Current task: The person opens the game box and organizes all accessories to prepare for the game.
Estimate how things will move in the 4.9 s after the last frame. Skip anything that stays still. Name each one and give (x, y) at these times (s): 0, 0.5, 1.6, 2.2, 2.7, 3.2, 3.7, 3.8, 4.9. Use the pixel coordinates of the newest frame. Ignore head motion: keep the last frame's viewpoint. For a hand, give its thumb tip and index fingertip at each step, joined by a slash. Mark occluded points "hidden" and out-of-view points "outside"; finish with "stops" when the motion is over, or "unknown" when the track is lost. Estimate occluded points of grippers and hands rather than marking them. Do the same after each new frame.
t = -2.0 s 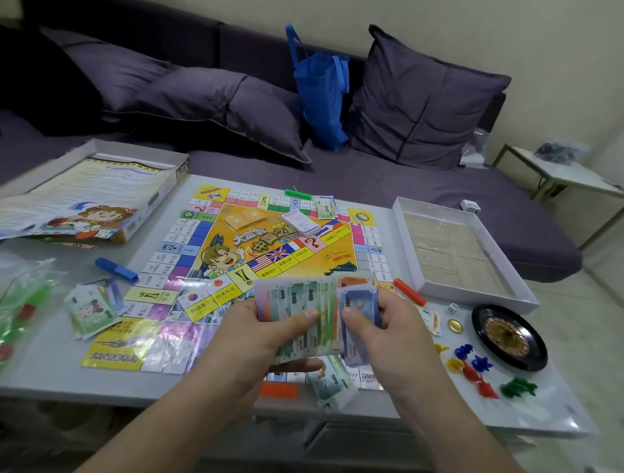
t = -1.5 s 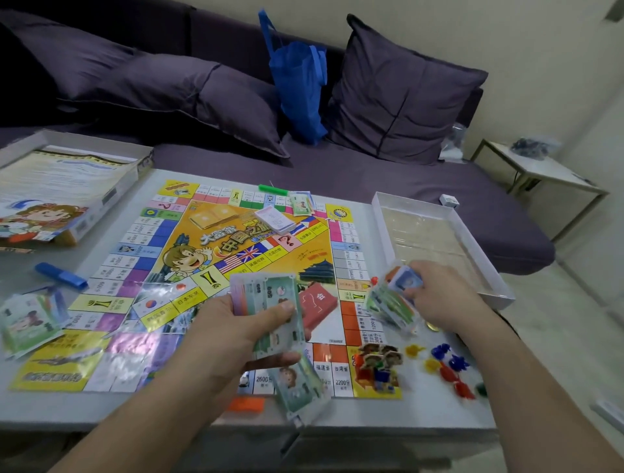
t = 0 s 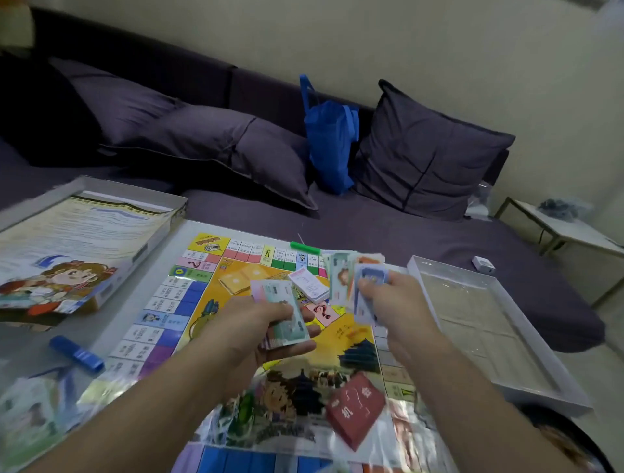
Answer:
stack of mixed play money: (281, 312) (270, 304) outside (150, 401) (299, 401) (309, 405) (289, 408) (280, 409) (295, 416)
play money stack with blue top note: (370, 290) (358, 267) (63, 420) (235, 399) (362, 404) (376, 407) (356, 414) (347, 417) (385, 425)
green play banknotes: (341, 278) (332, 268) stops
green play banknotes: hidden hidden (57, 399) (43, 402) stops
left hand: (291, 312)/(295, 306) (285, 303)/(282, 300) outside (183, 390)/(187, 385) (310, 413)/(320, 391) (316, 407)/(325, 389) (305, 411)/(312, 399) (309, 413)/(311, 399) (318, 428)/(314, 412)
right hand: (362, 286)/(359, 289) (357, 272)/(350, 265) (51, 420)/(40, 424) (215, 380)/(203, 376) (347, 381)/(339, 379) (359, 380)/(348, 374) (340, 387)/(329, 381) (333, 391)/(320, 383) (370, 395)/(365, 390)

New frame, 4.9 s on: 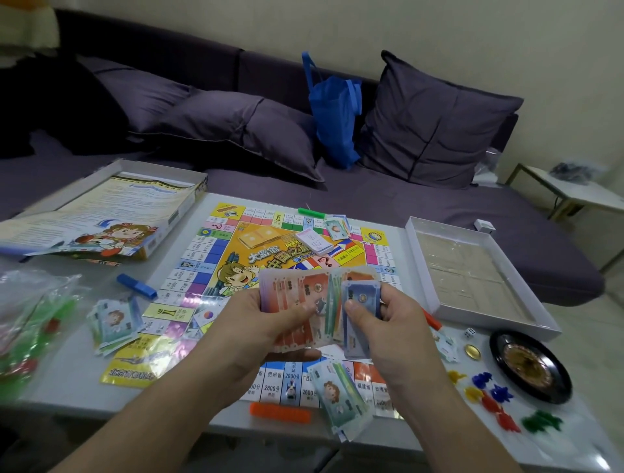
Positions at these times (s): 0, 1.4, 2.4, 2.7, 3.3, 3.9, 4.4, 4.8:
stack of mixed play money: (295, 307) (313, 330) (385, 319) (357, 316) (352, 317) (314, 309) (260, 293) (273, 275)
play money stack with blue top note: (361, 314) (366, 335) (453, 334) (471, 323) (466, 313) (370, 317) (322, 305) (327, 287)
red play banknotes: hidden hidden (402, 315) (436, 323) (426, 336) stops
left hand: (311, 312)/(310, 307) (332, 323)/(333, 324) (401, 317)/(393, 318) (379, 313)/(377, 318) (361, 322)/(363, 314) (319, 309)/(326, 307) (279, 291)/(277, 293) (291, 274)/(289, 274)
right hand: (351, 296)/(346, 291) (355, 313)/(350, 311) (443, 318)/(437, 315) (465, 320)/(460, 322) (465, 314)/(460, 316) (358, 301)/(349, 299) (314, 290)/(305, 290) (317, 274)/(310, 273)

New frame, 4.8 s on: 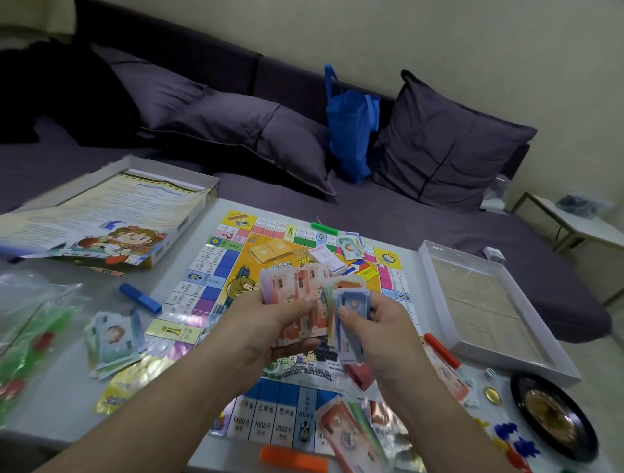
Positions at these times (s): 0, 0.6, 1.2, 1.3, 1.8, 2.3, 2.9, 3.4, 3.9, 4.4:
stack of mixed play money: (295, 302) (296, 282) (288, 272) (289, 271) (278, 319) (224, 366) (119, 343) (43, 306) (188, 337) (303, 347)
play money stack with blue top note: (352, 320) (367, 274) (377, 253) (381, 251) (332, 328) (296, 369) (228, 341) (147, 337) (255, 334) (343, 351)
red play banknotes: hidden (340, 260) (351, 246) stops
red play banknotes: hidden hidden hidden hidden hidden hidden (202, 331) (139, 347) (123, 338) (123, 338)
left hand: (316, 303)/(312, 302) (316, 277)/(316, 285) (294, 271)/(305, 275) (296, 270)/(304, 274) (305, 322)/(303, 322) (236, 385)/(245, 373) (133, 355)/(137, 353) (64, 314)/(65, 313) (213, 348)/(218, 341) (320, 343)/(331, 344)
right hand: (342, 303)/(334, 302) (359, 268)/(353, 266) (380, 251)/(381, 250) (380, 249)/(385, 250) (320, 308)/(311, 305) (286, 346)/(276, 346) (217, 330)/(205, 332) (147, 337)/(137, 340) (242, 316)/(230, 315) (331, 330)/(321, 322)

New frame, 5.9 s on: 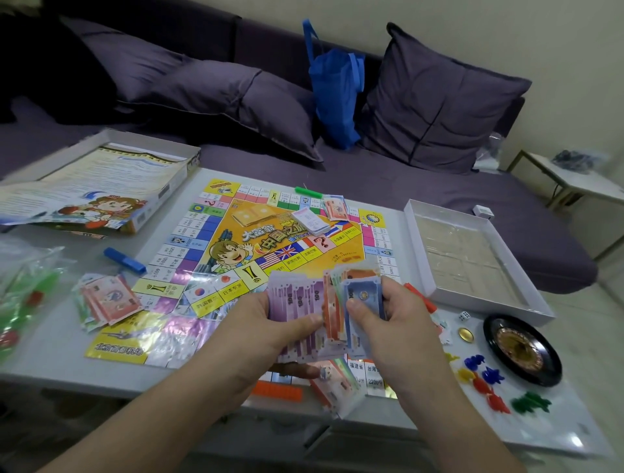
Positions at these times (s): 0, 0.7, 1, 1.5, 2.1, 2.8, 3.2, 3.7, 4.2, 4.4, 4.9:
stack of mixed play money: (295, 313) (262, 304) (269, 310) (301, 317) (323, 312) (337, 303) (330, 308) (327, 308) (321, 299) (309, 293) (270, 283)
play money stack with blue top note: (363, 312) (359, 333) (341, 339) (361, 328) (385, 323) (477, 304) (448, 304) (460, 298) (375, 302) (370, 295) (327, 287)
purple play banknotes: hidden (334, 358) (322, 372) (329, 378) stops
purple play banknotes: hidden hidden hidden hidden hidden (433, 291) (418, 313) (424, 320) stops
left hand: (319, 318)/(318, 312) (278, 308)/(274, 305) (284, 313)/(283, 310) (329, 323)/(327, 318) (347, 316)/(344, 310) (362, 299)/(354, 301) (347, 305)/(342, 304) (340, 310)/(338, 303) (344, 298)/(343, 299) (318, 300)/(324, 297) (292, 286)/(294, 284)
right hand: (351, 294)/(345, 287) (350, 330)/(345, 332) (340, 347)/(336, 346) (349, 309)/(338, 307) (374, 303)/(370, 297) (467, 292)/(459, 292) (450, 309)/(443, 307) (468, 308)/(459, 309) (363, 282)/(353, 279) (358, 277)/(348, 275) (316, 268)/(308, 267)

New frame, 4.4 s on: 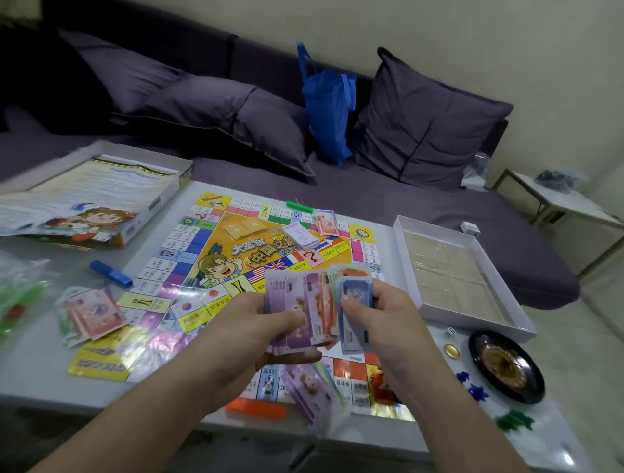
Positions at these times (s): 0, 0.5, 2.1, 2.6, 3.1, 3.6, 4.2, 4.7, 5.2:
stack of mixed play money: (294, 309) (256, 298) (250, 242) (249, 262) (221, 304) (162, 301) (58, 283) outside (32, 274)
play money stack with blue top note: (355, 311) (312, 302) (345, 227) (305, 270) (291, 309) (232, 300) (135, 283) (104, 287) (142, 284)
purple play banknotes: hidden hidden hidden hidden hidden hidden hidden (67, 303) (83, 318)
left hand: (303, 316)/(310, 312) (278, 302)/(280, 299) (258, 237)/(265, 241) (273, 258)/(276, 264) (235, 311)/(239, 308) (181, 301)/(187, 301) (86, 281)/(90, 285) outside/(10, 282) (38, 278)/(51, 276)
right hand: (344, 293)/(334, 291) (303, 284)/(295, 282) (342, 226)/(342, 225) (296, 257)/(287, 254) (281, 290)/(274, 285) (221, 283)/(212, 281) (124, 275)/(113, 269) (94, 286)/(83, 287) (131, 278)/(121, 279)

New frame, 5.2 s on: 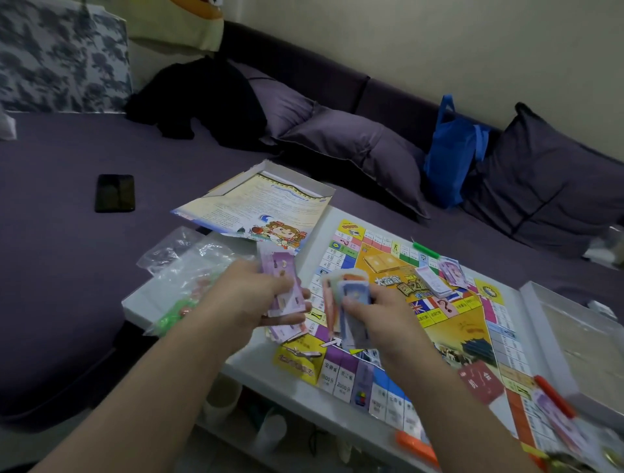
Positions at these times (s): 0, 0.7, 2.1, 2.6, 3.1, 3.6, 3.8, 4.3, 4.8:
stack of mixed play money: (282, 281) (453, 345) (491, 362) (487, 366) (495, 373) (501, 376) (493, 375) (460, 377) (431, 366)
play money stack with blue top note: (353, 308) (488, 364) (545, 395) (553, 399) (560, 408) (567, 411) (564, 412) (563, 427) (512, 424)
blue-violet play banknotes: hidden hidden hidden hidden hidden hidden (510, 382) (509, 402) (481, 450)
left hand: (288, 285)/(292, 285) (460, 351)/(469, 353) (508, 372)/(503, 364) (496, 370)/(494, 366) (503, 381)/(504, 377) (526, 392)/(509, 377) (514, 396)/(500, 382) (484, 392)/(477, 389) (436, 372)/(443, 375)
right hand: (343, 301)/(338, 300) (478, 348)/(466, 338) (534, 372)/(524, 367) (542, 374)/(536, 369) (548, 386)/(541, 379) (556, 387)/(550, 378) (553, 389)/(546, 383) (547, 401)/(544, 404) (514, 437)/(515, 438)

